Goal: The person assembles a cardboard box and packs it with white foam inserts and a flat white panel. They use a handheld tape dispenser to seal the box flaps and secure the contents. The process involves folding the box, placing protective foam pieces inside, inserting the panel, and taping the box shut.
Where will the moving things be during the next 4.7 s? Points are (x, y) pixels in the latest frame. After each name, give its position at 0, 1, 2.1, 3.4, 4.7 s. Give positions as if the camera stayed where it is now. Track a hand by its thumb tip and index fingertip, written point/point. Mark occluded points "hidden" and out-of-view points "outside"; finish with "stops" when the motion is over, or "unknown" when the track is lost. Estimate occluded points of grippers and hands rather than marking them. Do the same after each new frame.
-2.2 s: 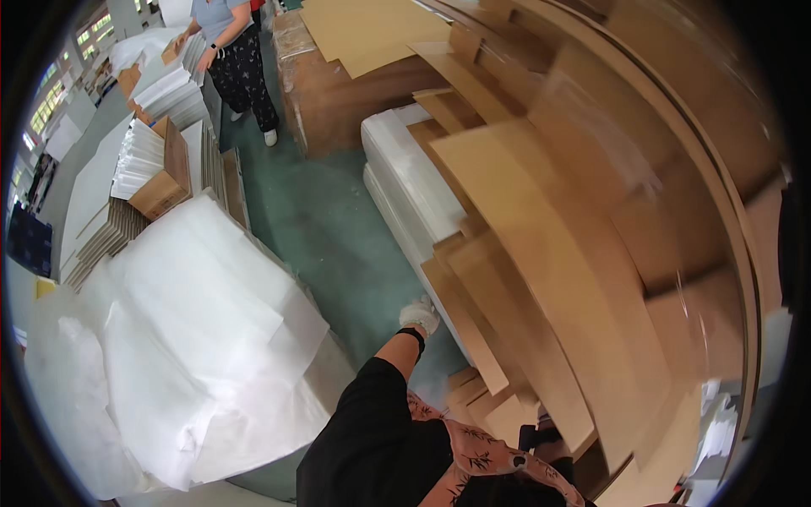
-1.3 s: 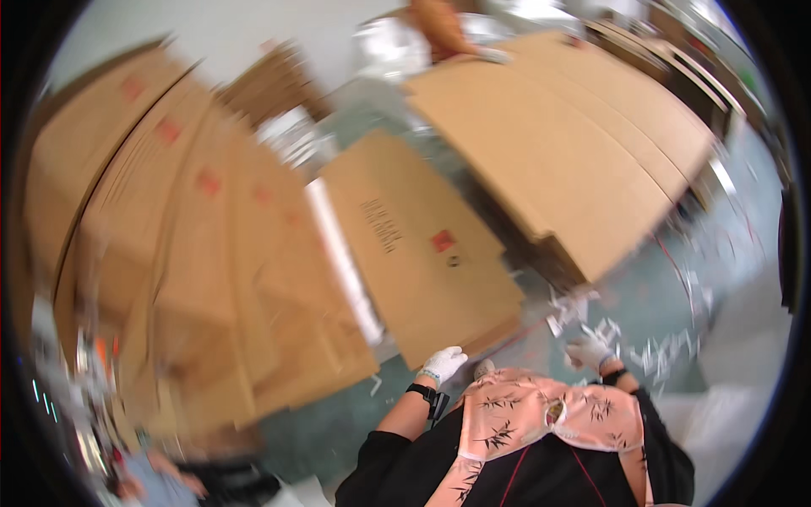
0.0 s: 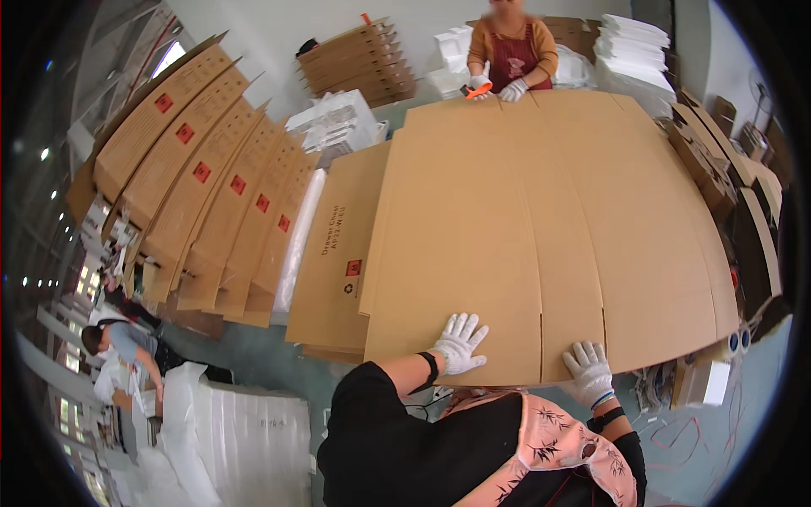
large cardboard box: (545, 222) (534, 227) (612, 197) (682, 211) (681, 223)
left hand: (484, 359)/(484, 327) (430, 359)/(429, 354) (623, 269)/(595, 230) (585, 262)/(571, 266) (553, 240)/(544, 252)
right hand: (564, 386)/(572, 355) (569, 289)/(574, 282) (653, 288)/(652, 282) (716, 263)/(711, 248) (698, 276)/(694, 273)

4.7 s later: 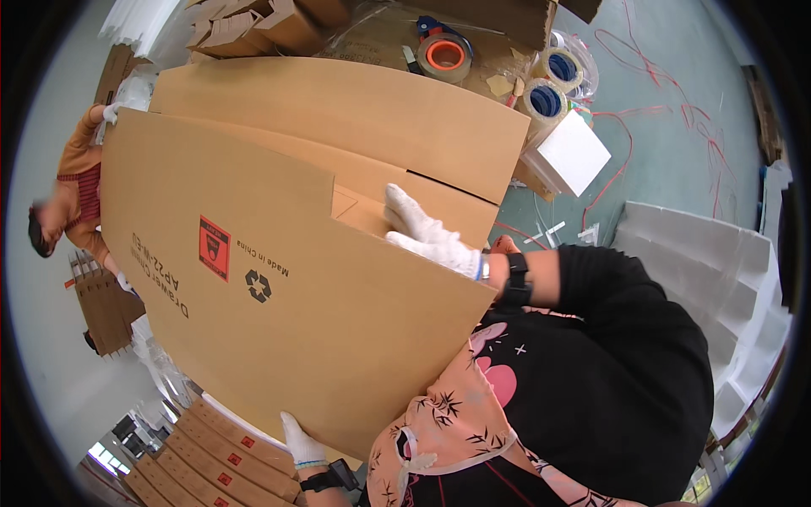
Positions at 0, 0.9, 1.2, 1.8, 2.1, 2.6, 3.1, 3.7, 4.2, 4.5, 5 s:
large cardboard box: (279, 273) (273, 284) (273, 283) (275, 266) (272, 272) (273, 314) (266, 315) (251, 345) (225, 385) (252, 389) (240, 325)
blue and orange tape dispenser: (444, 52) (444, 52) (443, 53) (319, 60) (296, 119) hidden hidden (318, 391) (415, 351) (406, 323) (432, 355)
left hand: (282, 412)/(292, 398) (302, 404)/(265, 383) (311, 404)/(271, 383) (333, 388)/(284, 371) (332, 383)/(284, 368) (331, 356)/(283, 336) (314, 328)/(275, 296) (365, 386)/(320, 359) (362, 405)/(308, 410) (335, 437)/(338, 413) (361, 460)/(364, 441)
right hand: (391, 243)/(391, 196) (371, 189)/(368, 158) (450, 45)/(464, 30) (342, 36)/(325, 40) (302, 110)/(292, 112) (425, 234)/(418, 223) (380, 402)/(369, 386) (308, 361)/(306, 344) (411, 328)/(400, 310) (398, 296)/(389, 280) (436, 349)/(420, 320)

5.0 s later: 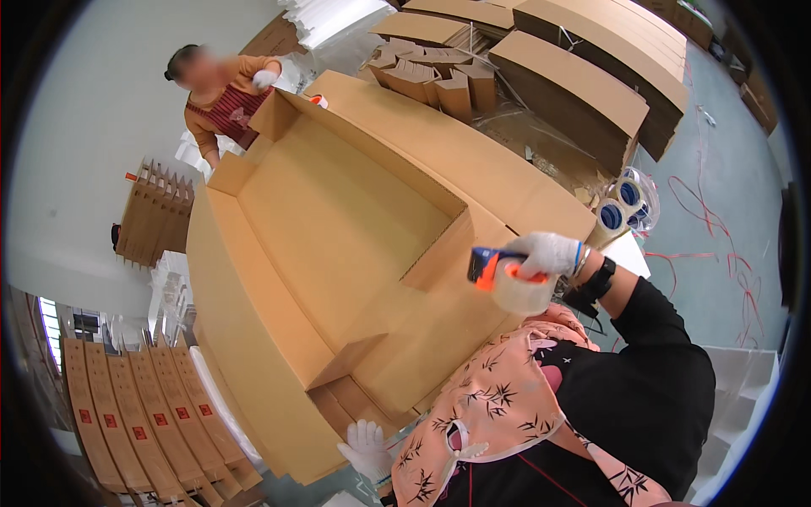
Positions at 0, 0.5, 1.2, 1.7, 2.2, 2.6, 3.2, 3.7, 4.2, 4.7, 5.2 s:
large cardboard box: (329, 241) (339, 220) (337, 208) (342, 199) (327, 238) (323, 245) (329, 263) (317, 246) (306, 242) (327, 235) (345, 216)
blue and orange tape dispenser: (513, 279) (567, 171) hidden hidden (574, 142) stops
small folded cardboard corner piece: hidden hidden (489, 92) (495, 99) (455, 175) (449, 211) (368, 274) (352, 286) (350, 300) (425, 216) (485, 176)
left hand: (335, 441)/(353, 423) (364, 371)/(349, 349) (422, 324)/(414, 311) (347, 389)/(344, 383) (305, 421)/(307, 413) (281, 408)/(283, 396) (338, 346)/(340, 346) (347, 304)/(354, 308) (338, 310)/(354, 314) (331, 326)/(335, 323) (320, 346)/(328, 341)
right hand: (518, 275)/(507, 263) (575, 166)/(573, 148) (504, 103)/(499, 82) (510, 99)/(512, 99) (487, 203)/(492, 206) (468, 224)/(480, 233) (345, 236)/(365, 237) (329, 277)/(339, 270) (327, 301)/(340, 302) (418, 199)/(416, 201) (460, 192)/(450, 181)

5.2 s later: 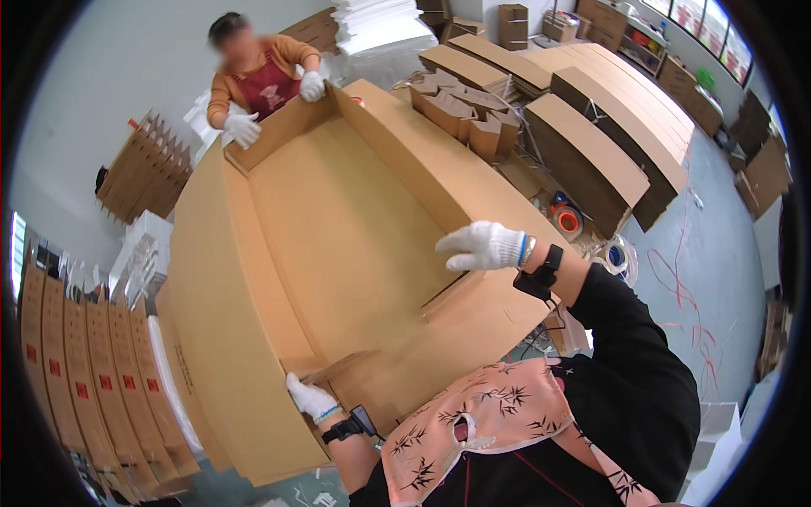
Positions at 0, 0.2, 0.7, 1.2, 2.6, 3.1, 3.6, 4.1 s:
large cardboard box: (329, 253) (327, 243) (318, 242) (332, 294) (309, 245) stops
flat cardboard strip: (589, 142) (589, 142) (604, 127) (349, 161) hidden hidden hidden hidden
left hand: (286, 375)/(293, 369) (280, 379)/(284, 374) (275, 383)/(272, 376) (282, 375)/(280, 372) (314, 348)/(290, 335) (297, 328)/(277, 314) (300, 325)/(280, 315) (311, 336)/(291, 318)
right hand: (450, 265)/(441, 248) (559, 178)/(563, 161) (635, 184)/(642, 183) (483, 186)/(466, 170) (572, 420)/(574, 420) unknown

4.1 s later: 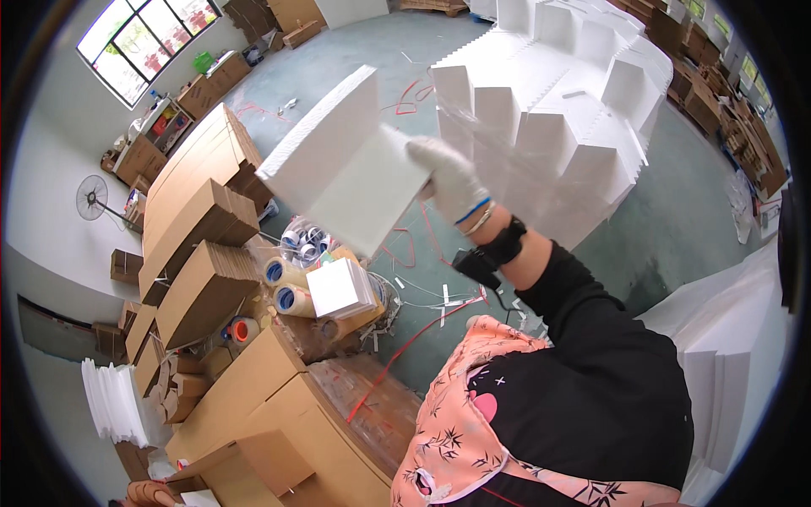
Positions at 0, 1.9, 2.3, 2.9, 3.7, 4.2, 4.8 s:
white foam corner piece: (336, 158) outside outside stops
white foam corner piece: (352, 171) outside outside (257, 483) (240, 485) stops
small flat white foam block: (333, 286) (333, 286) (333, 286) (333, 286) (333, 286) (344, 275) (217, 494)
right hand: (413, 144)/(405, 156) outside outside (238, 460)/(243, 468) (376, 267)/(389, 265) (377, 259)/(382, 259) (218, 448)/(199, 448)

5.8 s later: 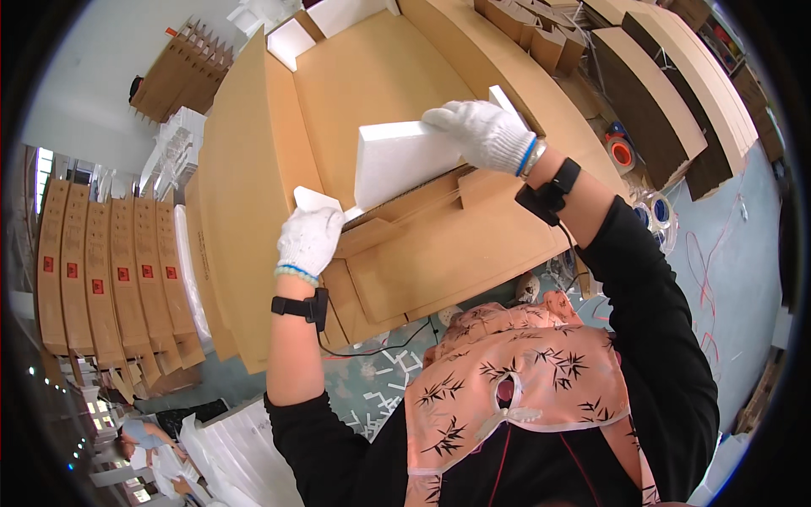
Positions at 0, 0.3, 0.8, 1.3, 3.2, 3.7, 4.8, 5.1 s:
small flat white foam block: (405, 158) (392, 184) (430, 172) (430, 172) (430, 172) (430, 172) hidden hidden
long cardboard strip with folding ends: (694, 89) (694, 89) (694, 89) (730, 93) (356, 144) (420, 188) hidden hidden
left hand: (339, 214)/(331, 219) (330, 211)/(324, 219) (357, 277)/(347, 264) (389, 268)/(379, 252) (264, 201)/(252, 189) (343, 199)/(329, 187) outside outside
right hand: (463, 135)/(434, 121) (427, 174)/(425, 171) (691, 134)/(702, 123) (734, 173)/(734, 173) (526, 91)/(529, 78) (490, 139)/(508, 140) (410, 214)/(399, 196) (365, 407)/(347, 391)

